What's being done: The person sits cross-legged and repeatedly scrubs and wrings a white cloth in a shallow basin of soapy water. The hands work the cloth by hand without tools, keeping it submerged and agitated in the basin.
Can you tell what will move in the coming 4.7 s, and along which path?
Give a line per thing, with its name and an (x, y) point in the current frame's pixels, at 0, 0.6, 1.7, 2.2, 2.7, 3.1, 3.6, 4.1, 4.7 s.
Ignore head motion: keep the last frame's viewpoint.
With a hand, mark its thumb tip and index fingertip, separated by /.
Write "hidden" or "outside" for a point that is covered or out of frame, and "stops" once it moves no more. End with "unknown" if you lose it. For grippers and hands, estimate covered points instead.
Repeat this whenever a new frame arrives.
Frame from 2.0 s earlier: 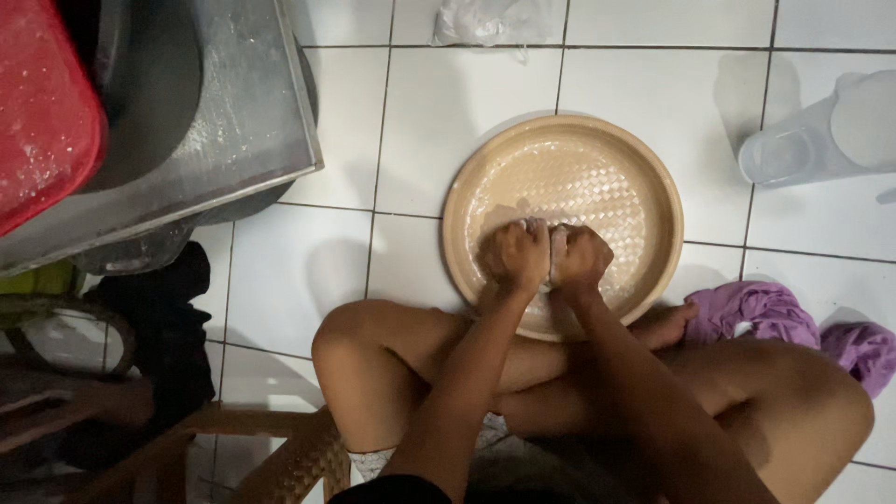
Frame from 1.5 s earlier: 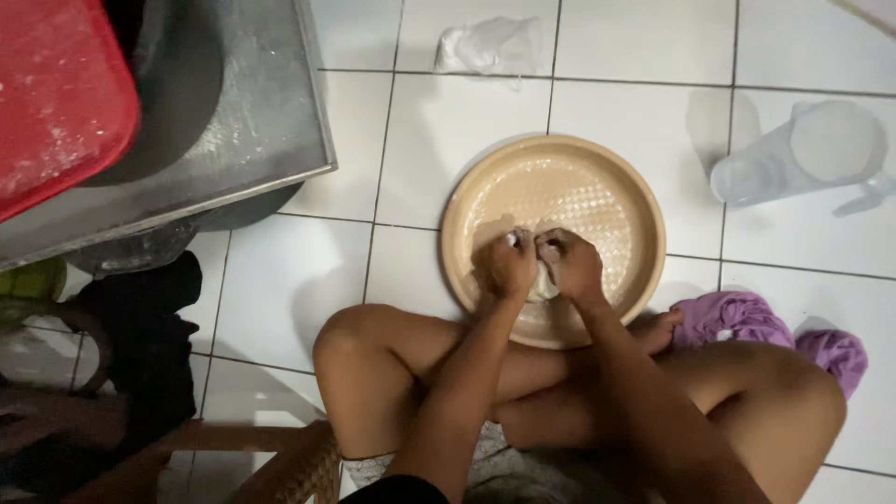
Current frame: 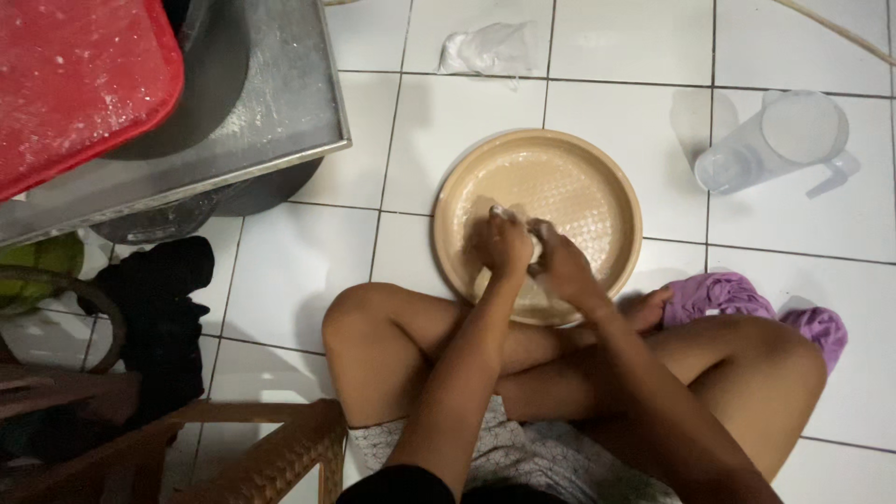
off-white dough-like lump: (533, 249) (519, 258) (519, 279) (517, 270) (521, 262) (531, 232) (528, 255) (526, 277) (517, 276)
left hand: (502, 210)/(501, 214) (501, 236)/(505, 238) (507, 226)/(498, 244) (499, 215)/(498, 234) (497, 215)/(496, 230) (487, 222)/(495, 231) (524, 201)/(523, 219) (501, 231)/(500, 243) (491, 228)/(490, 242)
right hand: (529, 265)/(529, 227) (519, 229)/(518, 228) (522, 236)/(522, 243) (523, 228)/(526, 242) (525, 218)/(527, 233) (514, 233)/(531, 218) (521, 267)/(520, 235) (520, 225)/(522, 233) (514, 232)/(524, 246)

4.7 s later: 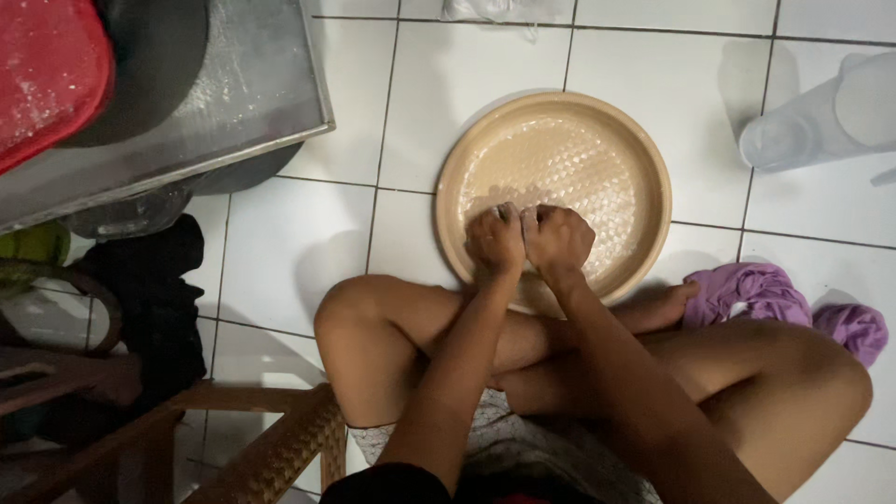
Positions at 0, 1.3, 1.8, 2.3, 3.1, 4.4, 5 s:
off-white dough-like lump: (528, 260) (549, 241) (553, 212) (548, 225) hidden (564, 242) (554, 250)
left hand: (501, 206)/(500, 221) (550, 242)/(527, 220) (559, 226)/(535, 195) (536, 191)/(527, 201) (543, 218)/(531, 214) (536, 196)/(534, 212) (540, 199)/(527, 213)
right hand: (527, 214)/(537, 228) (570, 207)/(555, 206) (563, 233)/(565, 187) (547, 251)/(539, 212) (568, 197)/(551, 211) (574, 180)/(574, 186) (550, 189)/(549, 209)

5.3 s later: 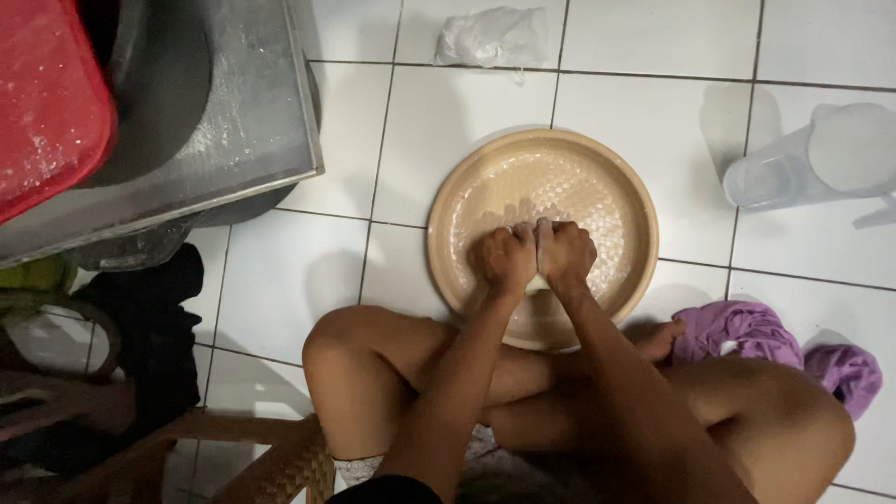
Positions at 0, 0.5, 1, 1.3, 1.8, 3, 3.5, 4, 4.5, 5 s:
off-white dough-like lump: (538, 279) (537, 270) (536, 246) (543, 258) (554, 277) (546, 297) (541, 293) (539, 291) (543, 247) (551, 256)
left hand: (517, 225)/(512, 245) (509, 230)/(512, 246) (506, 229)/(522, 232) (538, 215)/(538, 235) (548, 245)/(543, 240) (541, 243)/(529, 253) (529, 221)/(526, 242) (514, 229)/(520, 247) (500, 228)/(513, 233) (528, 221)/(524, 237)
right hand: (539, 221)/(544, 240) (543, 220)/(544, 232) (532, 275)/(529, 225) (521, 276)/(523, 239) (558, 240)/(570, 232) (557, 245)/(545, 249) (548, 239)/(547, 252) (549, 230)/(549, 246) (529, 265)/(543, 228) (549, 265)/(535, 236)

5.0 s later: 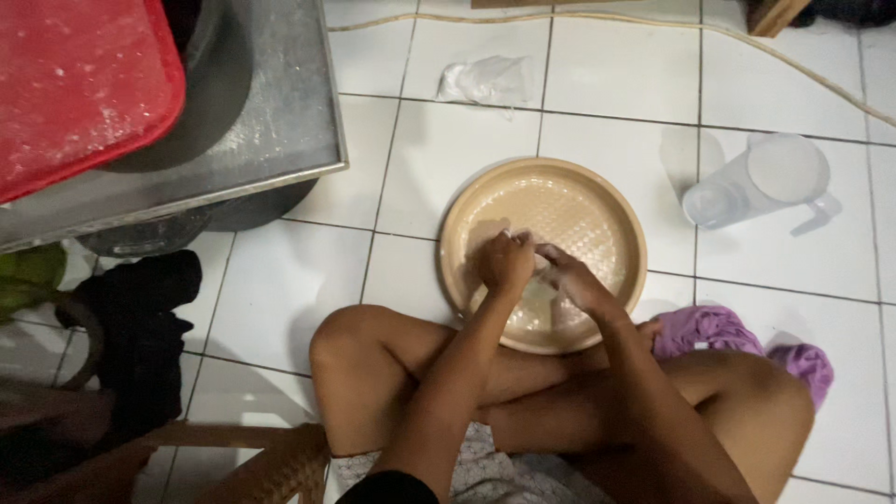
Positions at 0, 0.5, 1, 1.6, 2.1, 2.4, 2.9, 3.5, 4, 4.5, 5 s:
off-white dough-like lump: (540, 263) (525, 295) (525, 296) (525, 288) (529, 261) (536, 258) (535, 267) (528, 295) (529, 283) (528, 267) (532, 256)
left hand: (519, 233)/(515, 248) (510, 242)/(509, 256) (516, 239)/(506, 252) (513, 228)/(505, 249) (480, 232)/(493, 246) (517, 249)/(501, 246) (521, 240)/(511, 249) (514, 243)/(509, 255) (511, 234)/(507, 252) (504, 233)/(504, 249) (500, 245)/(502, 259)
right hand: (539, 268)/(526, 245) (529, 249)/(528, 264) (528, 248)/(531, 263) (536, 238)/(537, 259) (523, 270)/(533, 245) (541, 272)/(542, 239) (525, 283)/(523, 248) (532, 252)/(525, 261) (531, 238)/(533, 257) (542, 234)/(530, 241) (532, 278)/(536, 240)

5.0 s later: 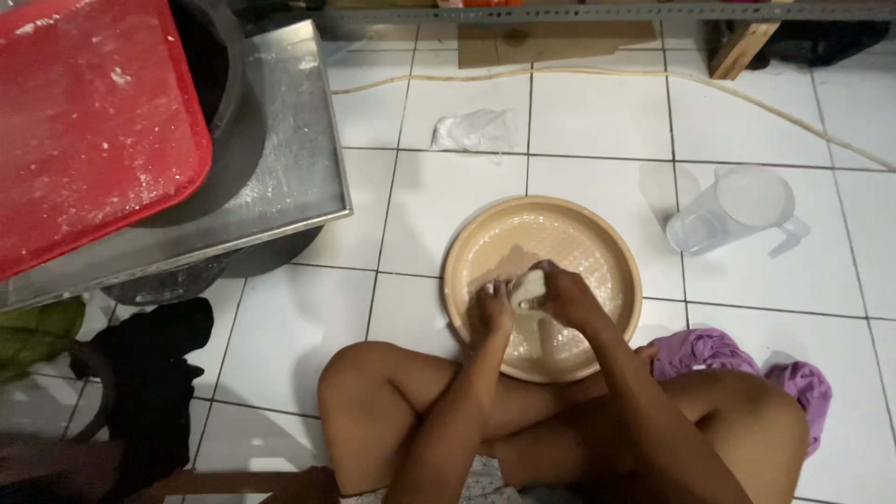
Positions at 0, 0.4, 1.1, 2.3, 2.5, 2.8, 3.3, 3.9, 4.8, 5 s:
off-white dough-like lump: (526, 288) (533, 299) (537, 332) (520, 311) (515, 291) (529, 291) (528, 321) (523, 317) (522, 290) (526, 288)
left hand: (495, 280)/(499, 293) (513, 266)/(514, 275) (541, 283)/(529, 293) (495, 285)/(488, 291) (484, 285)/(477, 285) (502, 248)/(514, 271) (511, 266)/(510, 284) (510, 266)/(502, 280) (473, 273)/(482, 287) (492, 282)/(491, 289)
right hand: (526, 308)/(528, 273) (521, 312)/(514, 282) (545, 285)/(540, 298) (515, 271)/(527, 273) (499, 288)/(513, 279) (524, 310)/(530, 279) (526, 272)/(525, 283) (523, 276)/(527, 289) (499, 276)/(509, 263) (515, 300)/(529, 279)

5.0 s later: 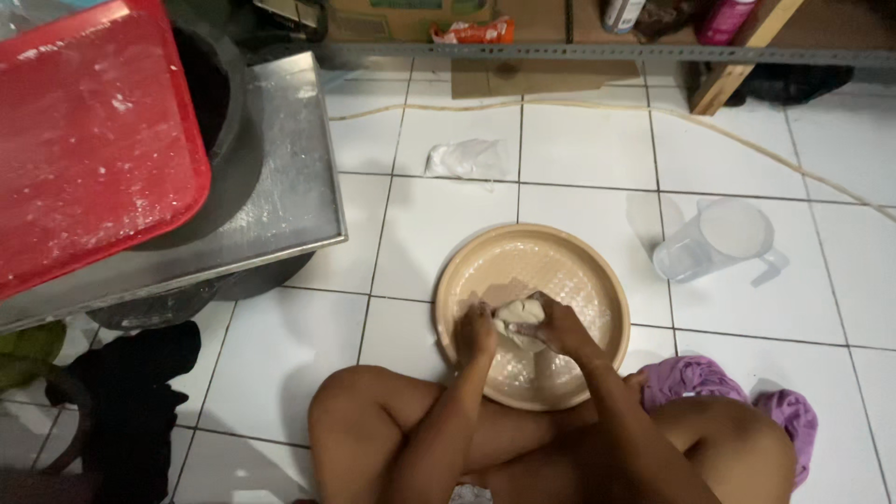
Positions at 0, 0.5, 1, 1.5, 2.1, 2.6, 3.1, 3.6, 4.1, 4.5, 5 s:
off-white dough-like lump: (519, 315) (517, 328) (505, 351) (514, 343) (513, 324) (511, 325) (510, 327) (514, 345) (518, 364) (513, 355) (511, 334)
left hand: (485, 309)/(484, 316) (485, 292)/(489, 293) (492, 312)/(489, 324) (489, 294)/(493, 309) (469, 299)/(477, 312) (501, 304)/(501, 319) (497, 298)/(490, 314) (510, 309)/(504, 329) (504, 316)/(499, 332) (502, 308)/(496, 326) (486, 294)/(489, 316)
right hand: (509, 328)/(522, 307) (513, 311)/(502, 306) (506, 317)/(512, 322) (519, 304)/(523, 320) (513, 305)/(521, 297) (518, 342)/(511, 309) (509, 347)/(506, 309) (520, 307)/(508, 300) (515, 315)/(515, 325) (515, 305)/(519, 323) (511, 295)/(511, 298)

